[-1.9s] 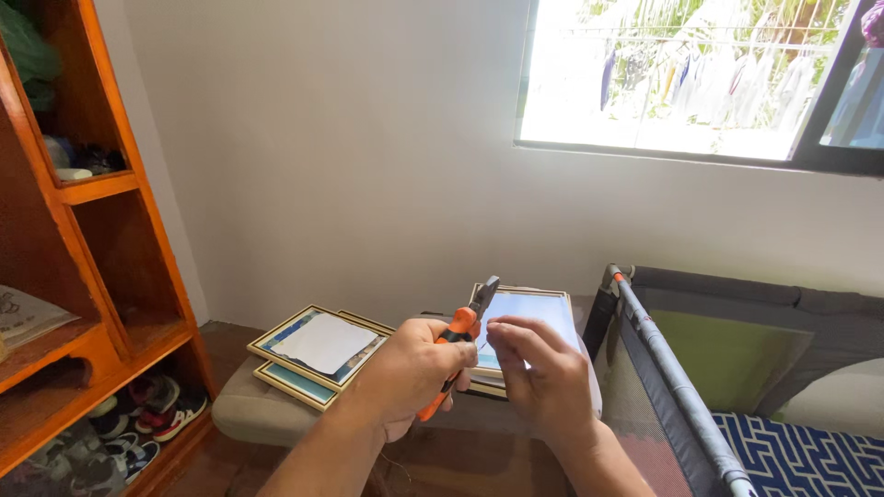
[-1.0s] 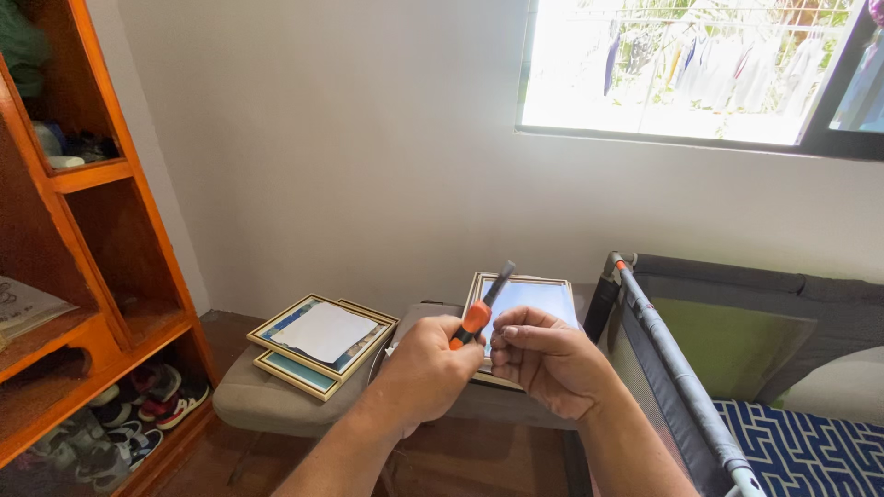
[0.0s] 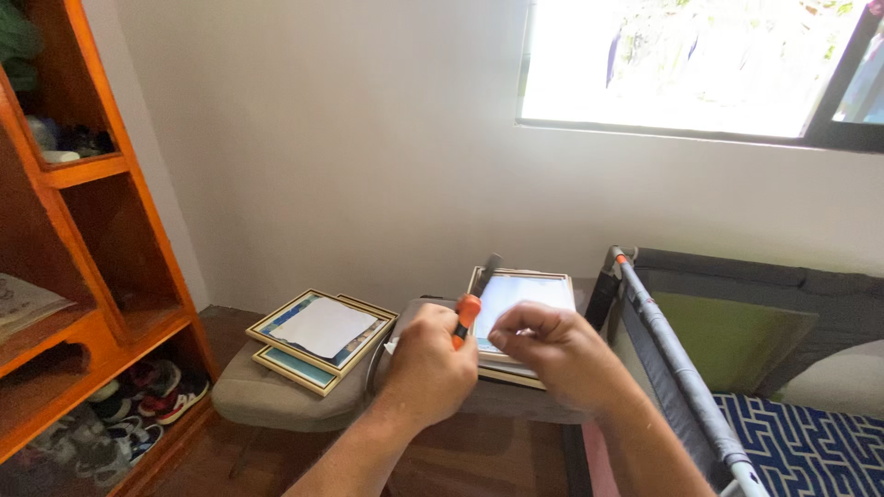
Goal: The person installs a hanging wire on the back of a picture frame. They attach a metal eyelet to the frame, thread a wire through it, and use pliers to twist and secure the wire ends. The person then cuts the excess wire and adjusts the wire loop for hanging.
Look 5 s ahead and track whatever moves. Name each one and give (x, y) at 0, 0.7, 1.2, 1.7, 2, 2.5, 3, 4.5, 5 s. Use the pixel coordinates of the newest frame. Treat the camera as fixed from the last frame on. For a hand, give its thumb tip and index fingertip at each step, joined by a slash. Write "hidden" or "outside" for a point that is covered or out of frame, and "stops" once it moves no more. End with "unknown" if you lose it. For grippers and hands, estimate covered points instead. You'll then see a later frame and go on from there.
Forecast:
orange-handled pliers: (468, 311) (467, 302) (422, 283) (439, 299) (418, 281) (422, 291) (398, 314) (416, 333) (416, 333)
cream picture frame with brown backing: (525, 306) (525, 306) (525, 306) (525, 306) (525, 306) (525, 306) (525, 306) (523, 305) (519, 263)
left hand: (471, 343)/(468, 355) (471, 330)/(461, 341) (443, 301)/(449, 301) (459, 318)/(460, 317) (438, 291)/(440, 293) (437, 313)/(438, 314) (399, 339)/(396, 335) (497, 348)/(509, 332) (484, 300)/(482, 293)
right hand: (495, 342)/(494, 348) (505, 318)/(500, 318) (477, 368)/(480, 372) (463, 343)/(455, 334) (465, 329)/(461, 340) (531, 324)/(525, 326) (530, 318)/(532, 324) (562, 302)/(564, 304) (605, 269)/(602, 271)

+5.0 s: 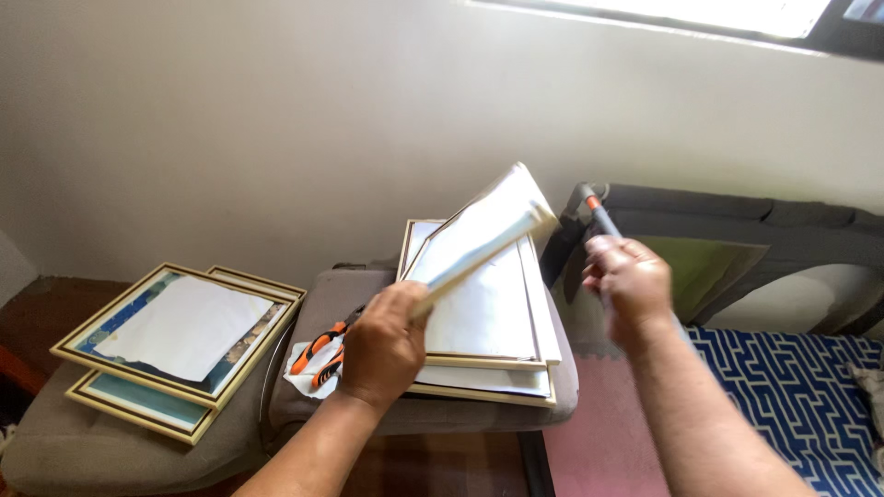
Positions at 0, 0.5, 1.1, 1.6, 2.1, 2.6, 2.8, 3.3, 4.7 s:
cream picture frame with brown backing: (477, 242) (398, 254) (443, 330) (449, 319) stops
thin twisted wire strands: hidden hidden (477, 286) (448, 306) (446, 310) stops
long white wire: (268, 378) (268, 378) (268, 378) (268, 378) (268, 378) (280, 366) (279, 370) (271, 363) (360, 276)
left hand: (429, 304)/(424, 290) (326, 298)/(344, 293) (417, 383)/(431, 382) (455, 392)/(467, 406) (374, 367)/(376, 383) (272, 407)/(259, 400) (277, 411)/(261, 407) (266, 397)/(258, 399) (334, 233)/(339, 238)
right hand: (593, 243)/(588, 246) (530, 289)/(525, 293) (500, 306)/(500, 304) (470, 316)/(471, 310) (472, 303)/(475, 293) (351, 351)/(351, 338) (345, 352)/(345, 340) (334, 368)/(332, 352) (443, 328)/(437, 328)

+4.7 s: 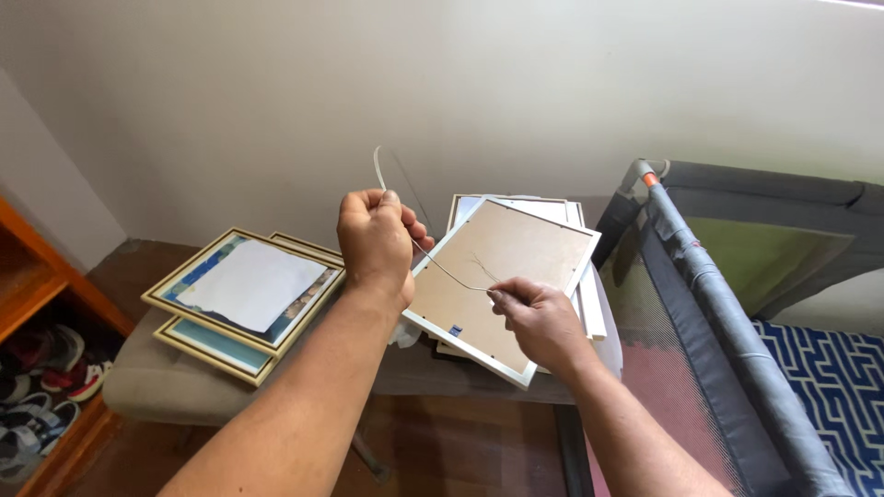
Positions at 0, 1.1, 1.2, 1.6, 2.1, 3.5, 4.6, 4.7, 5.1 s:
orange-handled pliers: (382, 305) (382, 305) (382, 305) (382, 299) (387, 298) (369, 267) (457, 320) stops
long white wire: (413, 242) (449, 262) (447, 259) (437, 295) (439, 264) (440, 272) (454, 276) stops
left hand: (389, 197)/(393, 202) (373, 277)/(380, 280) (369, 298)/(373, 297) (375, 335)/(380, 317) (381, 332)/(379, 317) (349, 291)/(378, 257) (449, 350)/(445, 353) stops
right hand: (492, 295)/(486, 296) (493, 303)/(492, 306) (490, 300)/(490, 300) (489, 309)/(487, 311) (490, 308)/(489, 309) (486, 317)/(488, 319) stops

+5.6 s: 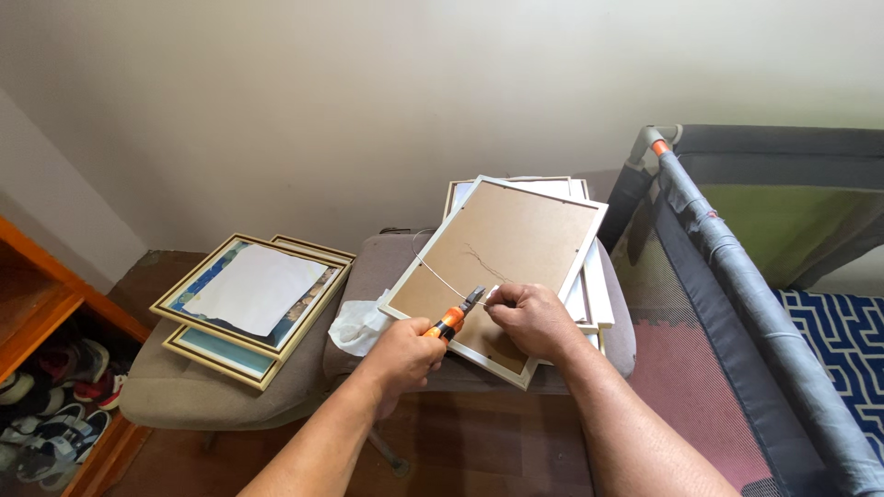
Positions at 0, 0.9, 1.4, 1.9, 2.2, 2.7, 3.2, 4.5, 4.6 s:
orange-handled pliers: (453, 319) (445, 322) (444, 327) (445, 329) (446, 327) (433, 328) (411, 318) (326, 313) (326, 313)
cream picture frame with brown backing: (497, 273) (497, 273) (485, 279) (474, 272) stops
long white wire: (434, 273) (431, 275) (432, 272) (430, 257) (433, 255) (437, 250) (445, 238) (420, 229) (415, 233)
left hand: (439, 353)/(440, 353) (450, 352)/(439, 334) (448, 354)/(441, 334) (449, 357)/(446, 340) (449, 356)/(443, 336) (447, 356)/(437, 313) (428, 343)/(425, 336) (471, 283)/(484, 264) (469, 282)/(481, 277)
right hand: (488, 308)/(485, 306) (487, 314)/(482, 311) (475, 288)/(482, 284) (460, 293)/(460, 296) (460, 287)/(459, 291) (457, 283)/(456, 285) (468, 267)/(468, 269) (487, 291)/(478, 282) (494, 298)/(482, 288)

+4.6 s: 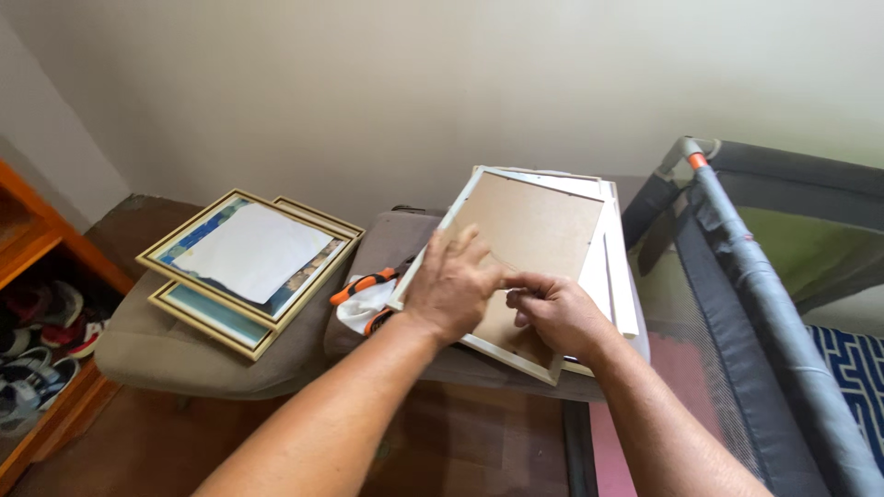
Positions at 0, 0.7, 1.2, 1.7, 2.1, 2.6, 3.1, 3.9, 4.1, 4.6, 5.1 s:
long white wire: (450, 220) (411, 253) (415, 251) (370, 261) (232, 268) (235, 286) (269, 279) stops
short piece of wire: hidden hidden hidden (551, 263) (526, 278) (512, 281) (509, 278) (504, 269) (504, 272) stops
left hand: (489, 277)/(502, 272) (471, 286)/(464, 290) (488, 290)/(495, 300) (430, 277)/(436, 284) (301, 312)/(311, 322) (297, 362)/(312, 360) (334, 329)/(326, 317) (498, 272)/(495, 276) (495, 267)/(493, 271) (506, 292)/(516, 280) (364, 268)/(362, 258)
right hand: (512, 296)/(499, 284) (548, 266)/(530, 268) (548, 260)/(537, 271) (545, 250)/(531, 257) (539, 261)/(531, 270) (521, 260)/(515, 271) (518, 258)/(512, 269) (527, 263)/(509, 260) (519, 277)/(509, 274) (534, 310)/(528, 298) (506, 280)/(501, 278)

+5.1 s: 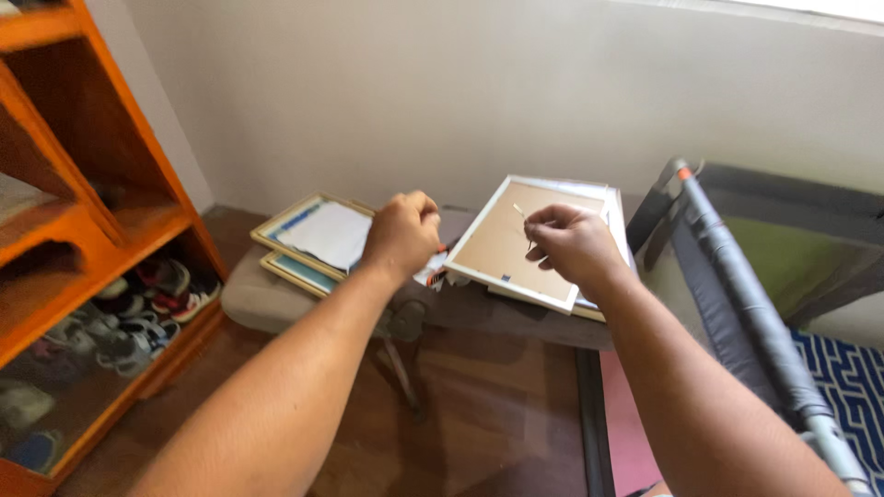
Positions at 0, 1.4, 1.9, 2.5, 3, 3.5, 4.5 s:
orange-handled pliers: (441, 262) (444, 251) (438, 253) (464, 241) (487, 218) (543, 204) (535, 250)
cream picture frame with brown backing: (532, 239) (532, 239) (518, 241) (541, 231) (577, 233) stops
short piece of wire: (525, 225) (513, 221) (540, 259) (561, 253) (565, 207) (576, 197) (625, 150)
left hand: (437, 216)/(434, 213) (430, 246)/(432, 237) (437, 247)/(433, 237) (460, 245)/(460, 236) (477, 222)/(473, 225) (555, 224)/(560, 199) (557, 329)/(569, 254)
right hand: (527, 225)/(524, 227) (516, 224)/(513, 229) (536, 258)/(534, 262) (560, 256)/(557, 258) (570, 216)/(562, 216) (656, 121)/(641, 116) (640, 168)/(635, 161)

